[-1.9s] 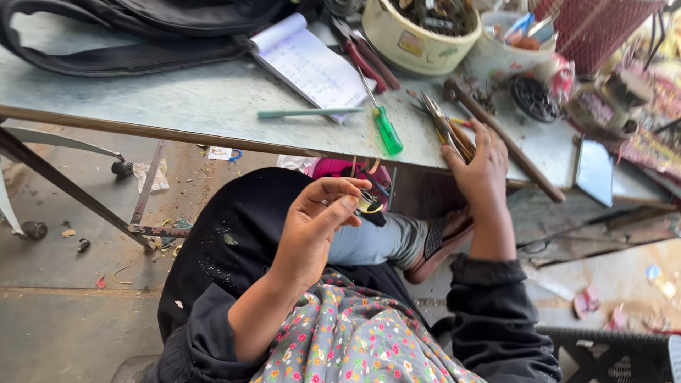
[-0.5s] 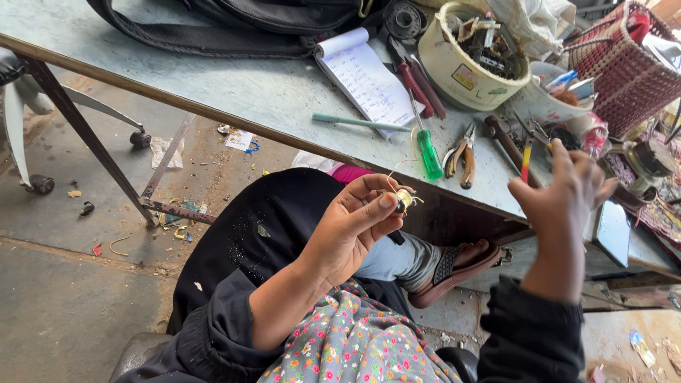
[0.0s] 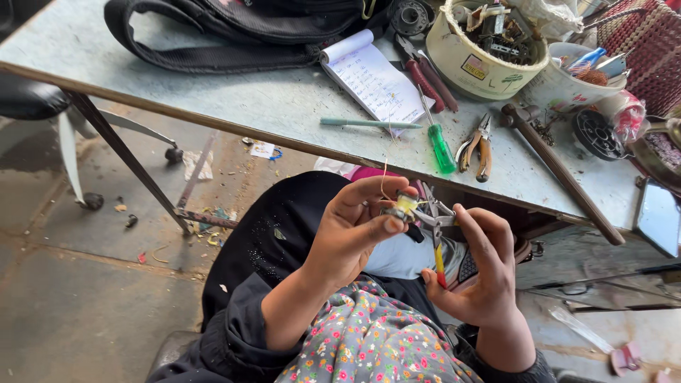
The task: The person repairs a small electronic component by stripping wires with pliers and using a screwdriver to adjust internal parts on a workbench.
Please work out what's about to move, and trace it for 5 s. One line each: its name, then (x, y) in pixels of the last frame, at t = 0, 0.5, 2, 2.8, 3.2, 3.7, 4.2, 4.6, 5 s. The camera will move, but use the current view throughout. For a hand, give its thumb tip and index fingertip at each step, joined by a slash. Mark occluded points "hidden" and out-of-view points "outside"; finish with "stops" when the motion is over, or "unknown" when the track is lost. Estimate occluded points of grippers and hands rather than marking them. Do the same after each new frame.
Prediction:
small yellow coil component with copper wire: (404, 206) (387, 207) (371, 203) (363, 206) (356, 204) (363, 200) (360, 207) (357, 215) (365, 207)
pliers with red and yellow handles: (437, 227) (430, 235) (406, 257) (393, 256) (387, 252) (391, 248) (402, 258) (398, 259) (396, 258)
left hand: (398, 223)/(400, 182) (385, 230)/(383, 189) (366, 226)/(363, 192) (349, 223)/(356, 188) (347, 223)/(350, 185) (360, 217)/(356, 177) (373, 226)/(363, 190) (368, 234)/(363, 204) (374, 228)/(369, 194)
right hand: (428, 267)/(460, 208) (433, 270)/(452, 219) (409, 304)/(411, 240) (391, 295)/(408, 239) (384, 288)/(407, 235) (386, 292)/(395, 234) (409, 308)/(402, 241) (397, 300)/(407, 240) (389, 302)/(395, 243)

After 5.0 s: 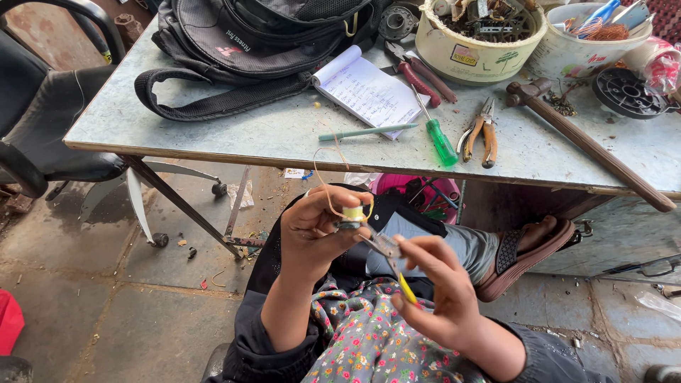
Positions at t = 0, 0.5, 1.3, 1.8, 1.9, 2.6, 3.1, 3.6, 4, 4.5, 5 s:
small yellow coil component with copper wire: (352, 215) (353, 211) (355, 207) (354, 200) (355, 201) (361, 198) (368, 200) (365, 199) stops
pliers with red and yellow handles: (394, 261) (403, 250) (403, 236) (405, 235) (404, 236) (402, 234) (408, 227) (407, 236) (405, 233) (406, 234) (398, 240)
left hand: (365, 234)/(354, 203) (350, 229)/(355, 185) (354, 220)/(351, 198) (356, 216)/(349, 192) (351, 215)/(350, 192) (343, 207)/(348, 191) (361, 214)/(354, 198) (351, 212)/(351, 192) (342, 214)/(343, 196) (358, 221)/(353, 199) (345, 207)/(349, 191)
right hand: (395, 305)/(395, 246) (404, 291)/(418, 227) (415, 263)/(420, 219) (423, 261)/(420, 222) (418, 262)/(416, 221) (406, 261)/(420, 213) (417, 249)/(425, 211) (405, 272)/(414, 217) (412, 256)/(428, 213) (417, 255)/(426, 217) (403, 268)/(404, 225)

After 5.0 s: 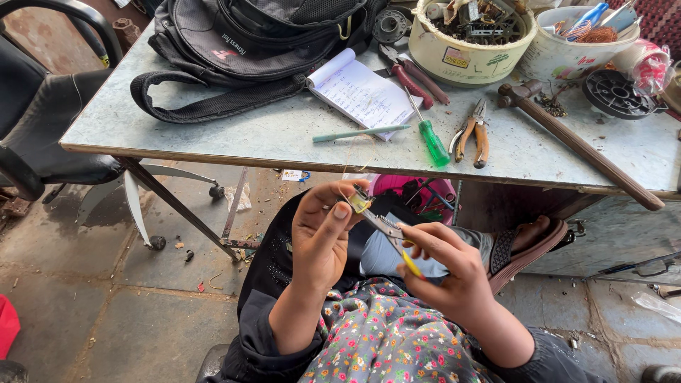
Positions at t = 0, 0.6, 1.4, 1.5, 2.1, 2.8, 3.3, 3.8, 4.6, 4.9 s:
pliers with red and yellow handles: (396, 238) (388, 240) (395, 245) (395, 246) (395, 242) (393, 240) (397, 241) (395, 245) (416, 234) (397, 232)
left hand: (343, 205)/(347, 189) (341, 205)/(350, 176) (352, 216)/(353, 185) (352, 215)/(354, 186) (356, 216)/(358, 187) (348, 208)/(350, 178) (357, 216)/(359, 185) (358, 215)/(358, 187) (356, 210)/(360, 181) (335, 208)/(347, 177)
right hand: (402, 266)/(402, 223) (390, 277)/(399, 218) (397, 285)/(400, 224) (398, 290)/(396, 229) (396, 278)/(403, 224) (397, 277)/(400, 220) (400, 273)/(407, 220) (408, 285)/(384, 246) (408, 275)/(416, 216) (400, 258)/(413, 209)

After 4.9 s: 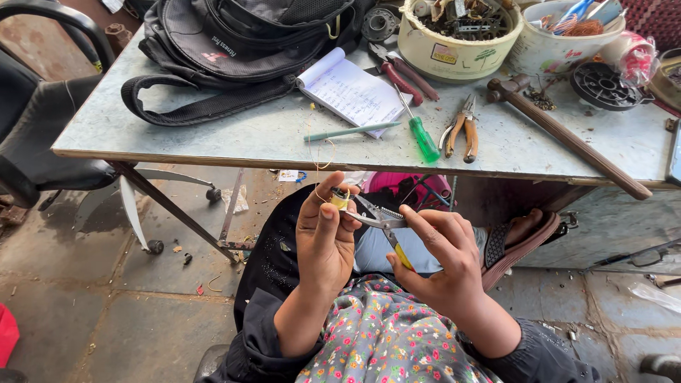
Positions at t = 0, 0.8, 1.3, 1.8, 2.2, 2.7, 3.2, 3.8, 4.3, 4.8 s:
small yellow coil component with copper wire: (339, 199) (346, 199) (345, 196) (349, 196) (351, 201) (346, 199) (354, 215) (361, 214) (382, 216) (343, 186)
pliers with red and yellow handles: (388, 231) (399, 230) (383, 246) (398, 230) (402, 228) (395, 230) (404, 240) (405, 241) (422, 232) (410, 233)
left hand: (326, 209)/(339, 178) (353, 212)/(350, 184) (330, 201)/(344, 177) (340, 208)/(338, 173) (343, 214)/(344, 186) (346, 214)/(340, 185) (365, 235)/(349, 196) (369, 236)/(351, 180) (393, 231)/(388, 197) (350, 201)/(335, 165)
right hand: (393, 257)/(404, 208) (413, 249)/(413, 213) (398, 270)/(391, 228) (403, 260)/(409, 210) (409, 247)/(417, 207) (409, 250)/(410, 213) (406, 268)/(409, 218) (402, 265)/(416, 213) (420, 261)/(420, 220) (417, 271)/(412, 217)

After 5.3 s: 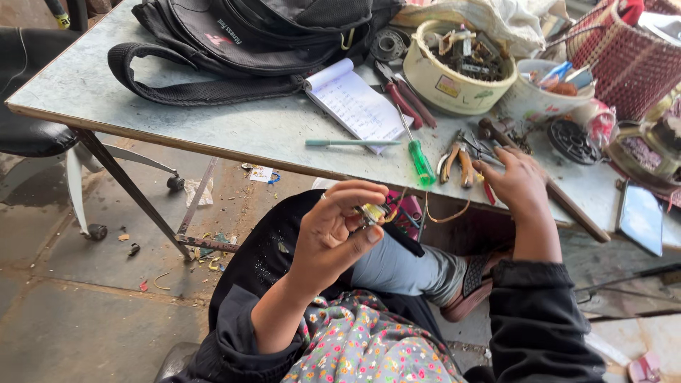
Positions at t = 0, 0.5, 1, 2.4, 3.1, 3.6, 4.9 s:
small yellow coil component with copper wire: (373, 214) (401, 229) (424, 247) (423, 253) (432, 251) (426, 240) (418, 255)
pliers with red and yellow handles: (482, 163) (492, 152) stops
left hand: (378, 231)/(377, 197) (402, 248)/(405, 216) (415, 254)/(425, 231) (416, 257)/(420, 228) (428, 264)/(442, 231) (423, 251)/(426, 222) (418, 250)/(427, 241)
right hand: (476, 163)/(495, 146) (460, 265)/(440, 235) (431, 258)/(442, 242) (442, 255)/(437, 237) (436, 253)/(447, 238) (436, 250)/(436, 234) (413, 271)/(422, 263)

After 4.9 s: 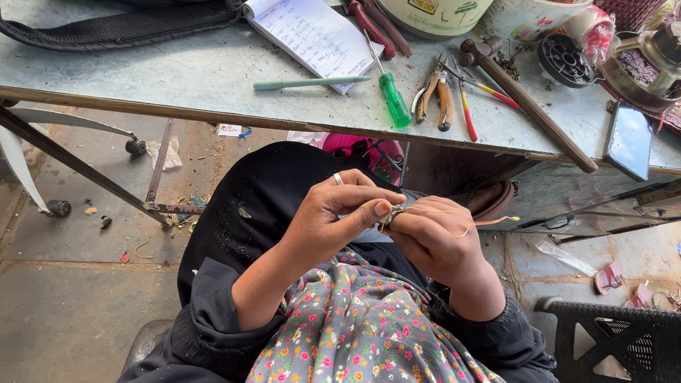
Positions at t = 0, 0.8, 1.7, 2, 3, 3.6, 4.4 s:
small yellow coil component with copper wire: (389, 214) (394, 196) (390, 189) (394, 192) (355, 155) (320, 133) (287, 137)
green-handled screwdriver: (387, 84) (387, 84) (387, 84) (387, 84) (387, 84) (403, 109) (342, 229)
left hand: (388, 209)/(399, 198) (397, 216)/(401, 179) (391, 203)/(391, 175) (398, 207)/(396, 177) (345, 161)/(355, 134) (318, 149)/(318, 108) (288, 154)/(271, 113)
right hand: (385, 231)/(393, 223) (405, 207)/(403, 191) (397, 203)/(401, 193) (398, 201)/(404, 193) (401, 157)/(391, 137) (417, 137)/(413, 106) (353, 244)/(343, 196)

